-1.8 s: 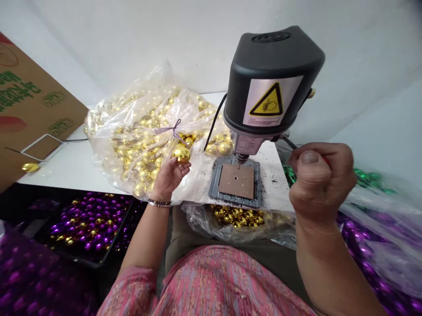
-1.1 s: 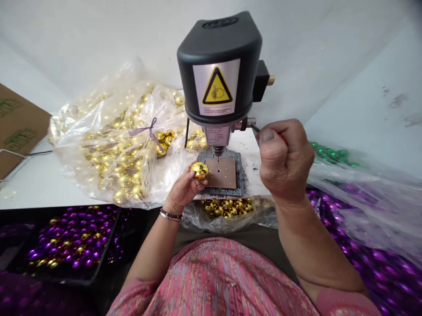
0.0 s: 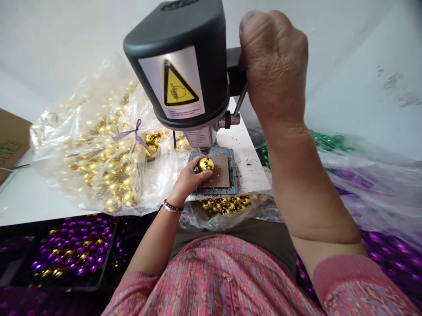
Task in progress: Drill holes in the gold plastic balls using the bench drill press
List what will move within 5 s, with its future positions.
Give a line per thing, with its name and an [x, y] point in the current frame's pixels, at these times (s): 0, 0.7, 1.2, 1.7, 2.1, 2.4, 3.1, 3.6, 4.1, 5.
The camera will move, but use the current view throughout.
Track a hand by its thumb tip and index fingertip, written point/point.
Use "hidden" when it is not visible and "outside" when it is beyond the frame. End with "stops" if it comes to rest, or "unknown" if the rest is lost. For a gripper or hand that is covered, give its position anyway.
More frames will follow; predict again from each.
gold plastic ball: [206, 165] [211, 166] [211, 166] [207, 183] hidden hidden hidden hidden hidden hidden
gold plastic ball: hidden hidden hidden hidden hidden hidden [164, 172] [201, 173] [207, 168] [211, 165]
drill press lever with red grip: [241, 98] [239, 135] [238, 143] [235, 123] [237, 125] [236, 124] [235, 126] [238, 120] [241, 101] [240, 100]
left hand: [213, 172]/[207, 158] [216, 174]/[213, 157] [215, 175]/[213, 158] [211, 195]/[208, 174] [176, 174]/[178, 167] [154, 154]/[153, 146] [161, 175]/[164, 160] [203, 179]/[198, 165] [210, 175]/[204, 162] [215, 174]/[214, 158]
right hand: [243, 9]/[250, 53] [242, 153]/[239, 158] [237, 165]/[230, 162] [253, 96]/[249, 123] [255, 103]/[246, 122] [254, 109]/[245, 125] [255, 113]/[243, 127] [254, 89]/[247, 119] [247, 10]/[258, 52] [247, 8]/[257, 49]

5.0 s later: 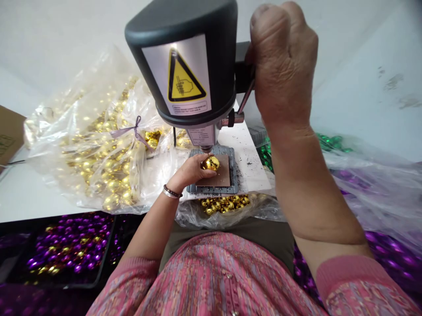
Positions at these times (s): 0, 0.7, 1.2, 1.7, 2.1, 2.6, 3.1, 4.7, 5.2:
gold plastic ball: [212, 164] [207, 161] [211, 165] [212, 165] [212, 165] [212, 166] [203, 204] hidden hidden
drill press lever with red grip: [246, 97] [247, 98] [248, 98] [242, 136] [242, 138] [242, 136] [242, 129] [239, 133] [241, 134]
left hand: [215, 173]/[215, 156] [213, 164]/[211, 162] [215, 173]/[213, 156] [216, 174]/[215, 159] [216, 174]/[215, 160] [215, 175]/[213, 160] [205, 215]/[206, 191] unknown
right hand: outside/[266, 44] outside/[264, 41] [254, 14]/[275, 54] [246, 156]/[242, 156] [243, 163]/[238, 158] [250, 156]/[241, 149] [262, 123]/[252, 130] [252, 141]/[249, 143] [253, 139]/[250, 144]

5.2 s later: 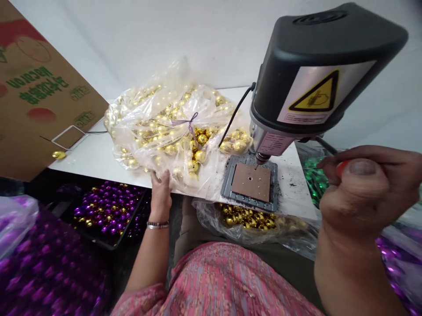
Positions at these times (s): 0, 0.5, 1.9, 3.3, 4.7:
gold plastic ball: hidden hidden [194, 176] [245, 174] [253, 174]
drill press lever with red grip: [329, 149] [329, 150] [327, 151] [343, 115] [325, 154]
right hand: [358, 157]/[332, 162] [351, 162]/[330, 159] [339, 172]/[325, 164] outside/[419, 66] [311, 169]/[312, 174]

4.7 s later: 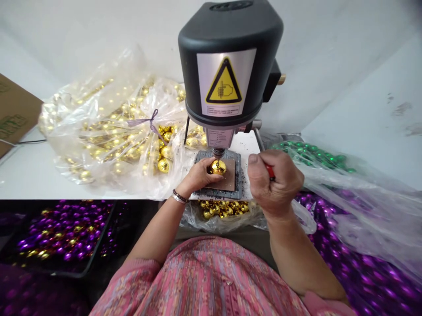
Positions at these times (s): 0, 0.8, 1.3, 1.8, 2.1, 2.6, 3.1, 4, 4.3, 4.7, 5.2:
gold plastic ball: [218, 168] [219, 167] [196, 214] hidden hidden hidden hidden hidden hidden hidden hidden
gold plastic ball: [164, 165] [164, 165] [164, 165] [165, 164] [183, 172] [209, 167] [216, 167] [219, 168] [219, 167] [220, 167] [208, 197]
drill press lever with red grip: [260, 144] [261, 135] [260, 132] [261, 133] [260, 132] [268, 107] [267, 108] [258, 143] [257, 143] [254, 144] [262, 131]
left hand: [223, 175]/[221, 164] [222, 176]/[221, 162] [189, 189]/[191, 176] [171, 168]/[165, 159] [185, 179]/[180, 161] [213, 174]/[211, 162] [215, 175]/[219, 159] [221, 177]/[221, 163] [221, 176]/[221, 164] [221, 176]/[221, 164] [209, 206]/[211, 184]
right hand: [252, 158]/[253, 163] [263, 143]/[260, 152] [276, 118]/[276, 136] [275, 126]/[268, 138] [275, 127]/[267, 140] [293, 29]/[304, 68] [289, 21]/[301, 61] [257, 162]/[252, 159] [255, 166]/[251, 160] [252, 168]/[247, 164] [283, 121]/[269, 134]

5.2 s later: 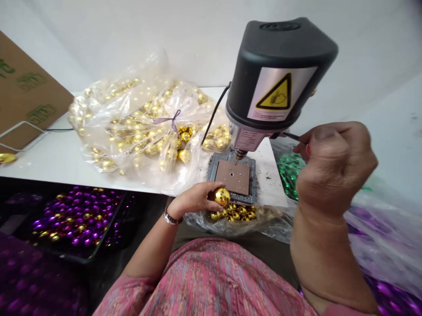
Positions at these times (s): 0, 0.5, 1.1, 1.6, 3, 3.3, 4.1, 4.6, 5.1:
gold plastic ball: [185, 156] [184, 154] [190, 157] [204, 165] [227, 169] [226, 168] [227, 167] [234, 170] [234, 170]
drill press lever with red grip: [294, 137] [293, 139] [293, 140] [296, 141] [300, 114] [300, 113] [299, 114] [299, 115] [293, 145]
left hand: [223, 207]/[226, 185] [183, 156]/[185, 151] [193, 162]/[187, 149] [207, 171]/[197, 153] [231, 175]/[227, 162] [230, 170]/[225, 161] [231, 175]/[228, 161] [236, 177]/[236, 161] [237, 177]/[236, 163]
right hand: [320, 129]/[300, 141] [312, 140]/[296, 145] [309, 147]/[293, 146] [310, 147]/[292, 150] [337, 43]/[337, 76] [334, 39]/[331, 75] [334, 42]/[331, 75] [332, 42]/[334, 77] [294, 159]/[288, 161]

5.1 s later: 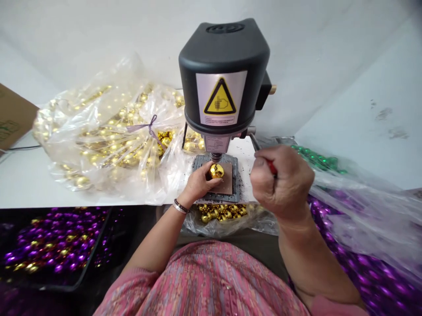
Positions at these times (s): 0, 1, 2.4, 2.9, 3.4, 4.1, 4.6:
gold plastic ball: hidden hidden [154, 152] [161, 165] [202, 178] [209, 170] [216, 171]
left hand: [220, 178]/[218, 164] [220, 180]/[218, 165] [154, 163]/[156, 157] [152, 167]/[158, 150] [199, 174]/[197, 174] [215, 176]/[211, 165] [220, 179]/[219, 165]
right hand: [258, 159]/[254, 162] [248, 174]/[244, 167] [271, 140]/[259, 142] [270, 146]/[259, 145] [270, 148]/[256, 149] [268, 150]/[256, 152] [265, 153]/[257, 157]

